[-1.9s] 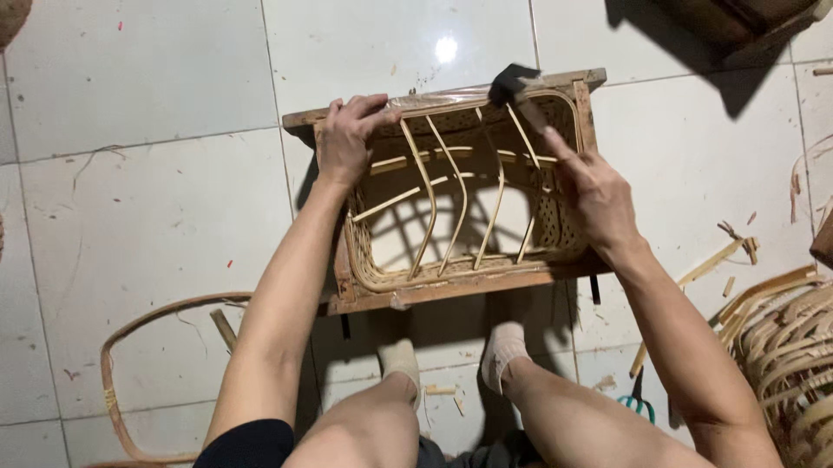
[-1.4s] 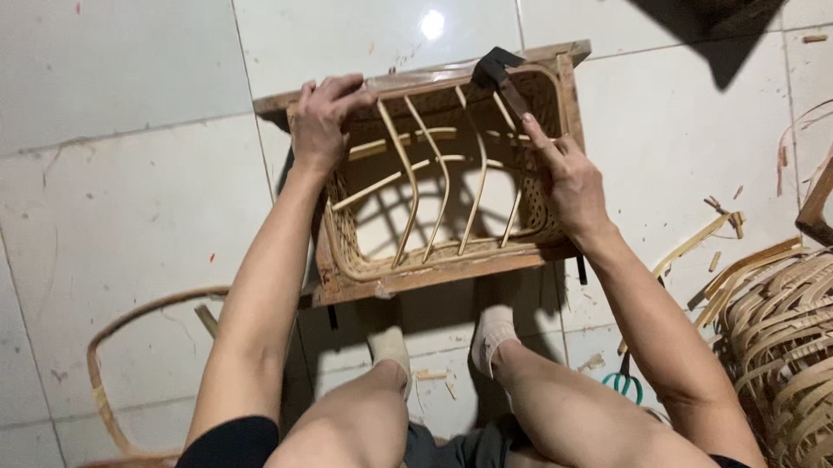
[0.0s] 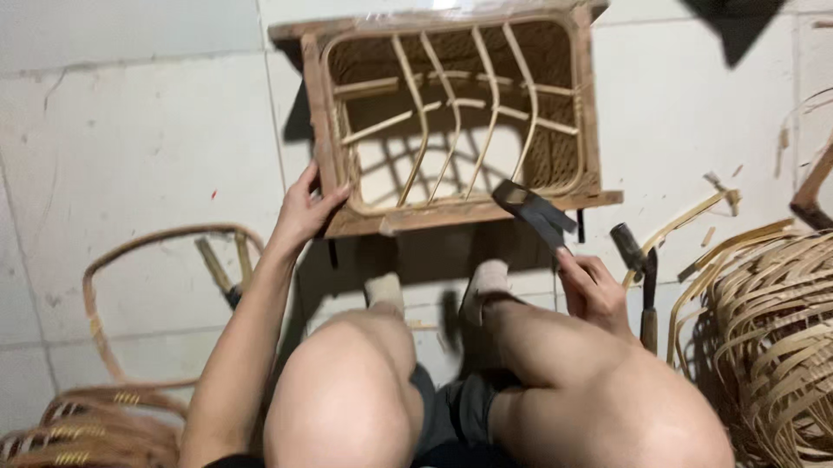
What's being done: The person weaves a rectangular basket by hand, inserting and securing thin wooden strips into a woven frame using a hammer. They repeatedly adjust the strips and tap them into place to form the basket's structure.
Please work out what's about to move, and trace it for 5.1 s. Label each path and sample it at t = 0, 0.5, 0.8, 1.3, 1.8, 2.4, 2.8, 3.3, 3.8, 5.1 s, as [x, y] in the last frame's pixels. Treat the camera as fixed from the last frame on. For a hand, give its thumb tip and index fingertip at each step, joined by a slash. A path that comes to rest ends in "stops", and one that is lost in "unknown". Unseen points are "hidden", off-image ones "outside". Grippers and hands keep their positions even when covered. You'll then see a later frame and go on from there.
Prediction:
claw hammer with wooden handle: [547, 231] [464, 226] [389, 216] [362, 125] [402, 69] [629, 91] [620, 91] [615, 96] [613, 101] [622, 173]
woven basket in wooden frame: [456, 120] [456, 120] [456, 120] [456, 120] [453, 106] [479, 110] [478, 115] [469, 123] stops
left hand: [349, 188]/[329, 154] [332, 163]/[328, 154] [303, 160]/[326, 155] [362, 174]/[336, 148] [340, 166]/[343, 151] [378, 196]/[347, 160] [377, 163]/[345, 153] [365, 207]/[336, 160] [357, 216]/[333, 167] [359, 192]/[327, 168]
right hand: [565, 275]/[556, 248] [513, 258]/[485, 234] [468, 230]/[418, 218] [440, 166]/[414, 136] [484, 128]/[485, 89] [629, 132]/[639, 116] [618, 138]/[629, 120] [609, 145]/[617, 129] [604, 144]/[610, 132] [607, 196]/[643, 172]

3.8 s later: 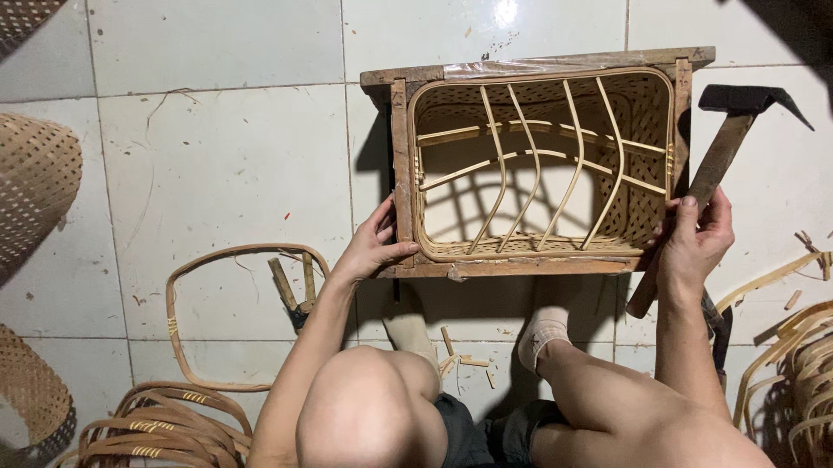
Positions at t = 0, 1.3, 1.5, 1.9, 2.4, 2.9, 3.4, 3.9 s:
claw hammer with wooden handle: [713, 162] [704, 226] [700, 225] [698, 205] stops
pair of long bent bamboo strips: [534, 139] [534, 139] [534, 139] [545, 140] [544, 130] [556, 143] stops
left hand: [416, 247]/[395, 194] [420, 222]/[389, 194] [421, 218]/[381, 190] [423, 217]/[389, 183] [426, 221]/[392, 188] stops
right hand: [688, 196]/[695, 182] [679, 242]/[725, 222] [702, 225]/[729, 218] [437, 196]/[451, 176] [406, 161]/[420, 149] [411, 153]/[428, 145] [566, 72]/[542, 100] [457, 125]/[445, 110]

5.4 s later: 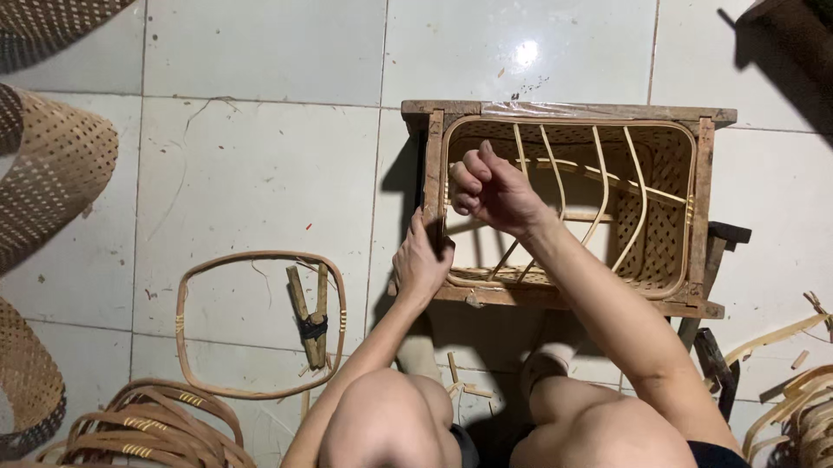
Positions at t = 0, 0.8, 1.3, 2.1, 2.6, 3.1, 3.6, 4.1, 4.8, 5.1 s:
woven basket in wooden frame: [568, 208] [568, 208] [568, 208] [568, 208] [568, 208] [534, 205] [498, 197] [469, 176] [498, 265] [502, 262]
knife with wooden handle: hidden hidden hidden hidden hidden [731, 441] [731, 441] [718, 428] [789, 408] [736, 259]
pair of long bent bamboo strips: [573, 189] [584, 184] [576, 185] [459, 197] [466, 215] [647, 262] [809, 304] [777, 299] stops
left hand: [446, 248]/[413, 208] [445, 240]/[412, 207] [446, 243]/[416, 212] [446, 238]/[414, 206] [436, 225]/[408, 198] [558, 324]/[591, 294] [501, 279]/[547, 280] [498, 329]/[512, 274] [489, 376]/[505, 360] [430, 196]/[426, 158]
right hand: [491, 141]/[488, 180] [434, 172]/[455, 187] [433, 178]/[462, 181] [469, 198]/[478, 200] [454, 220]/[453, 211] unknown

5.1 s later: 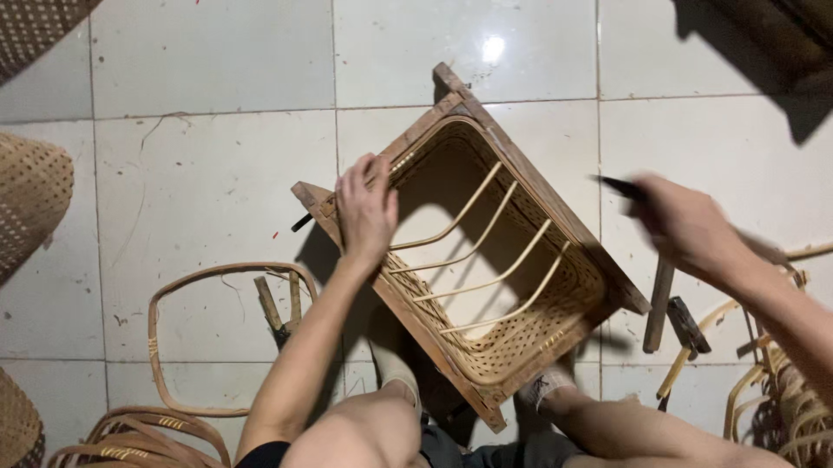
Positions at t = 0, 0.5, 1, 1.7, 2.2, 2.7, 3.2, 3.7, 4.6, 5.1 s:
knife with wooden handle: [683, 218] [490, 87] [476, 82] [446, 50] [466, 112] [452, 111] [442, 99] [408, 73] [492, 55] [482, 46]
left hand: [394, 191]/[385, 153] [397, 204]/[407, 161] [393, 200]/[406, 166] [385, 195]/[385, 182] [373, 214]/[380, 192] [381, 207]/[380, 191] [386, 205]/[378, 194] [387, 207]/[373, 191] [391, 200]/[405, 165] [393, 201]/[407, 173]
right hand: [642, 210]/[635, 202] [457, 137]/[428, 130] [439, 136]/[434, 131] [427, 141]/[434, 141] [437, 167]/[406, 158] [418, 173]/[414, 156] [420, 162]/[429, 156] [394, 178]/[409, 170] [466, 119]/[453, 112] [464, 123]/[444, 122]

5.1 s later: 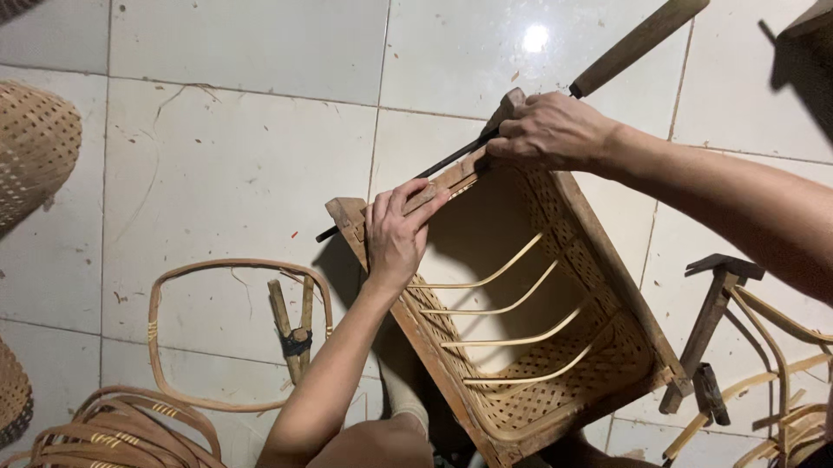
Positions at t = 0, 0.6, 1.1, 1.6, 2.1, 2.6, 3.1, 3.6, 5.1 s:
woven basket in wooden frame: [510, 283] [513, 281] [511, 284] [505, 290] [505, 290] [505, 290] [505, 290] [505, 290] [497, 244]
knife with wooden handle: [575, 91] [579, 96] [560, 76] [658, 225] [639, 256] [639, 256] [639, 256] [632, 234] [708, 272]
left hand: [424, 222]/[446, 197] [424, 228]/[446, 199] [425, 222]/[442, 193] [415, 195]/[437, 204] [416, 193]/[426, 195] [413, 194]/[424, 197] [532, 383]/[580, 376] outside [318, 201]/[322, 173]
right hand: [514, 146]/[492, 140] [521, 148]/[487, 143] [505, 135]/[507, 136] [618, 158]/[624, 177] [450, 174]/[463, 181] [447, 174]/[461, 180] [606, 279]/[591, 266] [618, 236]/[631, 219] [651, 300]/[658, 280]

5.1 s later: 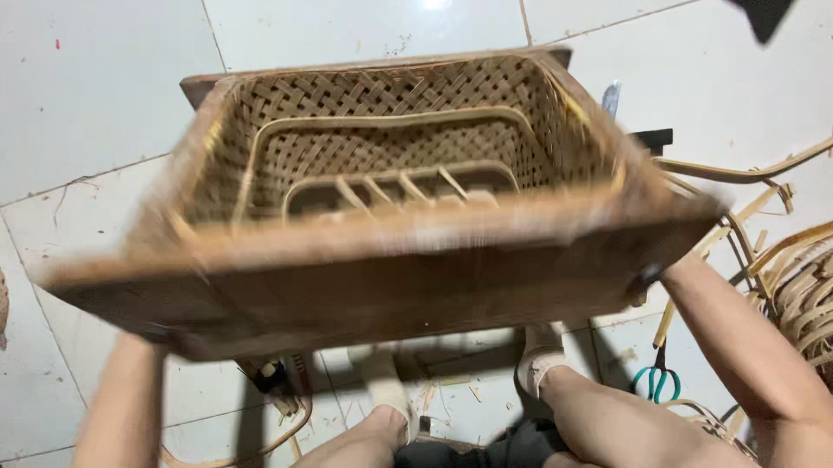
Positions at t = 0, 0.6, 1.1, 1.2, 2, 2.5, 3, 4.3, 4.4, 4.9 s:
woven basket in wooden frame: [391, 202] [399, 209] [329, 218] [331, 221] [349, 231] [390, 226] [390, 216] [432, 204] stops
thin pale bamboo strip: [696, 254] [696, 254] [696, 254] [696, 254] [680, 274] [822, 375] hidden [434, 204] [434, 205] [418, 206]
left hand: [201, 230]/[192, 203] [235, 216]/[236, 199] [235, 200]/[209, 173] [240, 182]/[218, 156] [420, 341]/[434, 280] [450, 333]/[461, 283] [518, 218]/[514, 188] [471, 175]/[467, 179] [470, 173]/[466, 178] [476, 185]/[476, 189]
right hand: [580, 195]/[583, 172] [532, 218]/[530, 195] [488, 301]/[499, 256] [478, 327]/[487, 287] [624, 332]/[643, 328] outside [362, 114]/[371, 92] [371, 149]/[366, 146] [373, 160]/[377, 155] [366, 171]/[379, 161]

